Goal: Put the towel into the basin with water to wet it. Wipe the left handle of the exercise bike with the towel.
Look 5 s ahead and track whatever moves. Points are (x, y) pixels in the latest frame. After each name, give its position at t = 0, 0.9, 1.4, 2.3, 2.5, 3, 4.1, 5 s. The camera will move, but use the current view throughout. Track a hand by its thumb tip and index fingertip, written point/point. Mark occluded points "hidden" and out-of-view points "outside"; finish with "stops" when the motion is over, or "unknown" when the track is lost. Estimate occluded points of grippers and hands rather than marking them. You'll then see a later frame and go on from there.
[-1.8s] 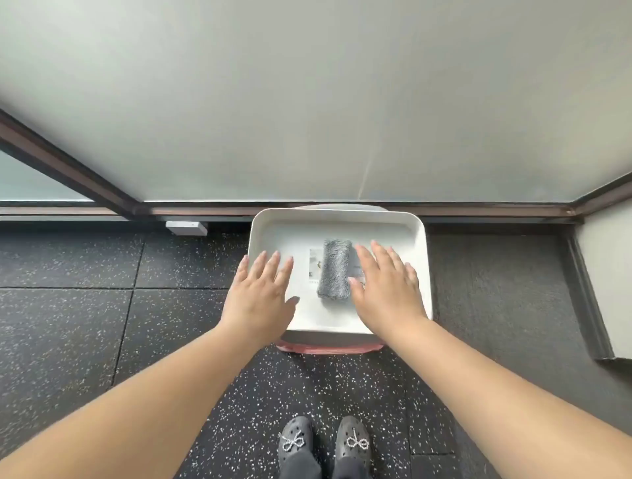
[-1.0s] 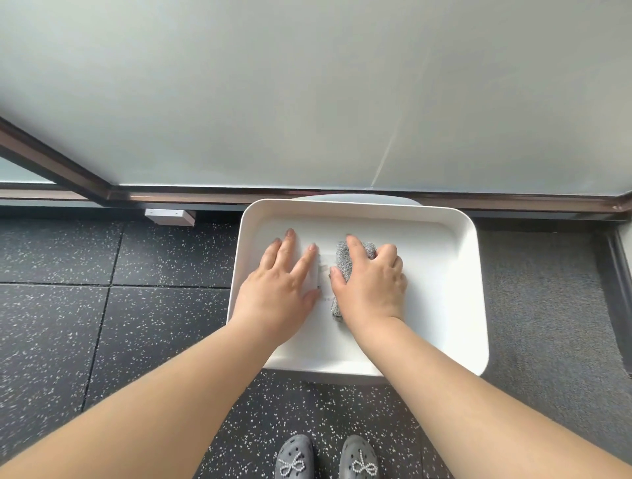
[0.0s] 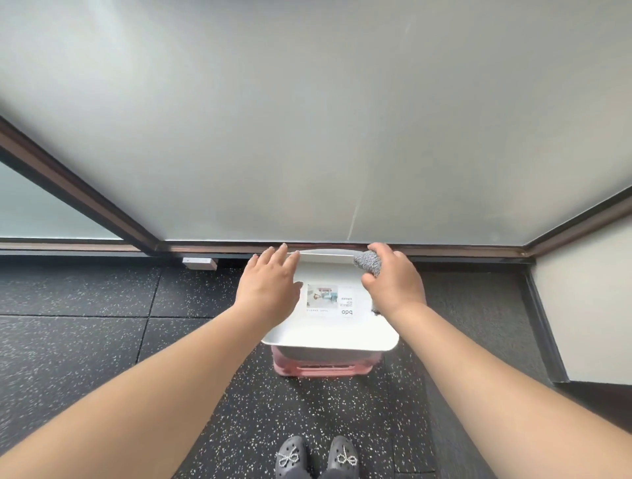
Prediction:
gray towel: (369, 265) (533, 437) outside hidden hidden hidden hidden hidden
left hand: (301, 277)/(296, 244) (347, 411)/(357, 332) outside unknown
right hand: (371, 273)/(370, 246) (512, 458)/(541, 410) outside unknown

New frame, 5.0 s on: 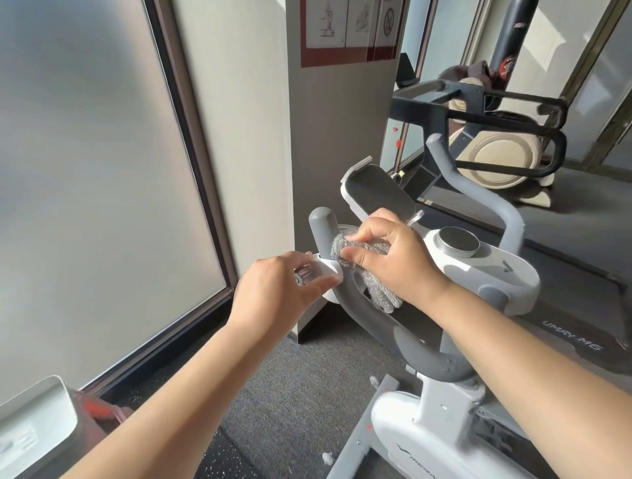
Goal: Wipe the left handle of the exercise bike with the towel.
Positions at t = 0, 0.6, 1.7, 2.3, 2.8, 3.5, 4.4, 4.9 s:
gray towel: (367, 269) (386, 298) (439, 337) (445, 357) (450, 358) (499, 310) (500, 310) (482, 302)
left hand: (341, 273)/(320, 268) (337, 280)/(319, 256) (349, 320)/(334, 268) (379, 354)/(371, 313) (397, 337)/(380, 318) (383, 335)/(382, 318) (380, 336)/(384, 318) (391, 332)/(391, 317)
right hand: (342, 251)/(348, 247) (352, 301)/(357, 291) (404, 352)/(408, 343) (422, 370)/(422, 361) (447, 368)/(442, 360) (509, 314)/(495, 307) (507, 306)/(491, 303) (462, 289)/(457, 283)

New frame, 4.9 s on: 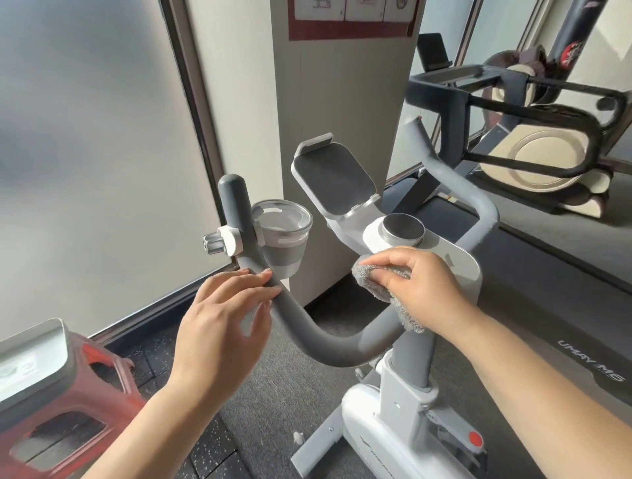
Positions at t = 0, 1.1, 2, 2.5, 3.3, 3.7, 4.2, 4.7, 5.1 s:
gray towel: (383, 287) (283, 221) (270, 196) (292, 225) (294, 281) (290, 276) (340, 313) (346, 320) (373, 308)
left hand: (266, 302)/(278, 290) (245, 247)/(245, 235) (237, 249)/(240, 232) (237, 252)/(242, 234) (250, 279)/(246, 240) (260, 291)/(247, 245) (286, 305)/(262, 270) (314, 338)/(291, 300) (313, 341)/(292, 304)
right hand: (368, 273)/(359, 265) (255, 215)/(264, 203) (247, 183)/(239, 168) (265, 208)/(260, 198) (272, 272)/(274, 260) (265, 261)/(270, 248) (315, 315)/(319, 301) (325, 325)/(328, 313) (345, 326)/(348, 322)

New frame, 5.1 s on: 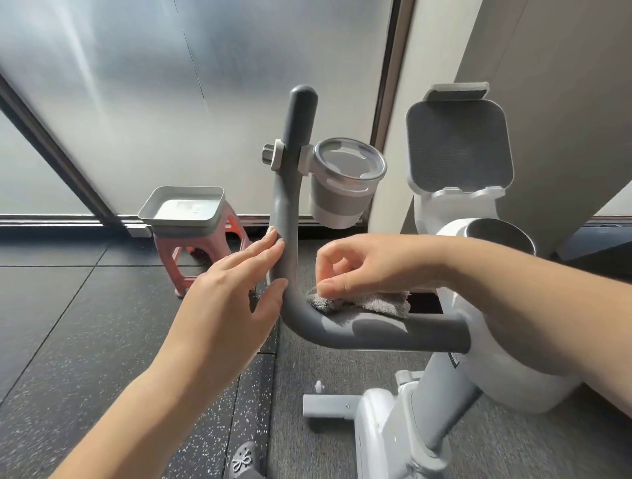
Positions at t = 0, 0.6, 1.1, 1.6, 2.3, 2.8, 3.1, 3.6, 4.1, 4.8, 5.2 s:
gray towel: (360, 302) (421, 303) (430, 300) (376, 281) (316, 250) (195, 168) (259, 118) (267, 145) (276, 106) (242, 155) (264, 205)
left hand: (281, 287)/(284, 242) (285, 287)/(286, 244) (285, 286)/(286, 245) (294, 278)/(292, 234) (293, 212)/(285, 196) (197, 117)/(197, 119) (270, 89)/(269, 74) (270, 141)/(285, 121) (282, 99)/(279, 72) (244, 146)/(252, 123) (268, 205)/(267, 180)
right hand: (311, 294)/(325, 296) (396, 318)/(401, 302) (419, 318)/(409, 304) (346, 272)/(347, 258) (288, 246)/(304, 211) (296, 164)/(309, 143) (288, 145)/(314, 100) (289, 149)/(309, 106) (291, 150)/(305, 101) (292, 150)/(309, 108) (293, 150)/(313, 108)

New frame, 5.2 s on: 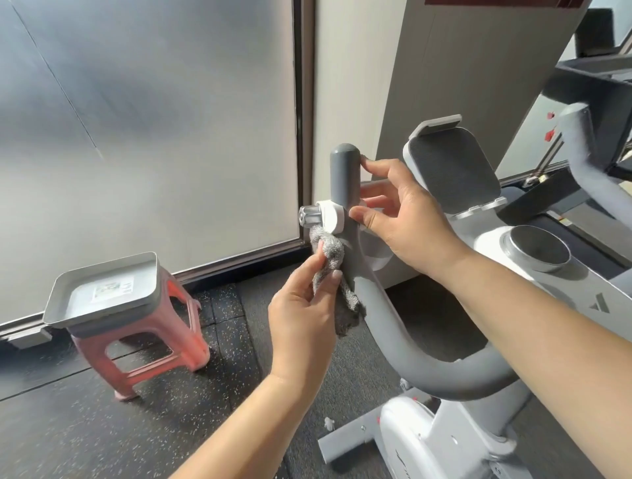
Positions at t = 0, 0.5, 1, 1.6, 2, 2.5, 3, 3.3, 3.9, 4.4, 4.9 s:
gray towel: (336, 275) (340, 286) (337, 282) (354, 315) (394, 376) (466, 420) (506, 445) (491, 451) (548, 445) (584, 411) (496, 454)
left hand: (338, 273)/(332, 247) (322, 241)/(332, 251) (325, 244)/(328, 241) (342, 288)/(349, 270) (373, 342)/(370, 316) (444, 407)/(412, 372) (486, 418)/(454, 397) (453, 410)/(442, 388) (543, 400)/(501, 377) (572, 357)/(550, 345) (494, 418)/(447, 382)
right hand: (349, 210)/(358, 164) (352, 210)/(359, 166) (355, 221)/(358, 167) (374, 277)/(362, 196) (441, 316)/(421, 292) (531, 340)/(504, 313) (551, 353)/(522, 329) (549, 351)/(527, 332) (565, 340)/(539, 326) (574, 329)/(544, 327) (576, 331)/(546, 328)

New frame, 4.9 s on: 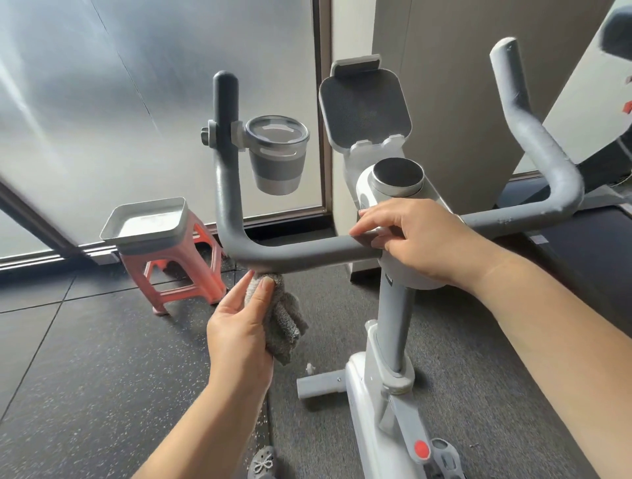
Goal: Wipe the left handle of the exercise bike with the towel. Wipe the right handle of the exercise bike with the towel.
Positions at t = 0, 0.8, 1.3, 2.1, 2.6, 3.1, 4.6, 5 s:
gray towel: (280, 316) (285, 317) (212, 319) (156, 427) outside outside hidden hidden
left hand: (273, 282)/(268, 265) (280, 280)/(283, 268) (192, 284)/(214, 271) (96, 380)/(171, 378) outside/(110, 461) outside unknown
right hand: (378, 236)/(349, 230) (381, 239)/(349, 230) (348, 250)/(318, 232) (160, 409)/(167, 411) outside outside unknown

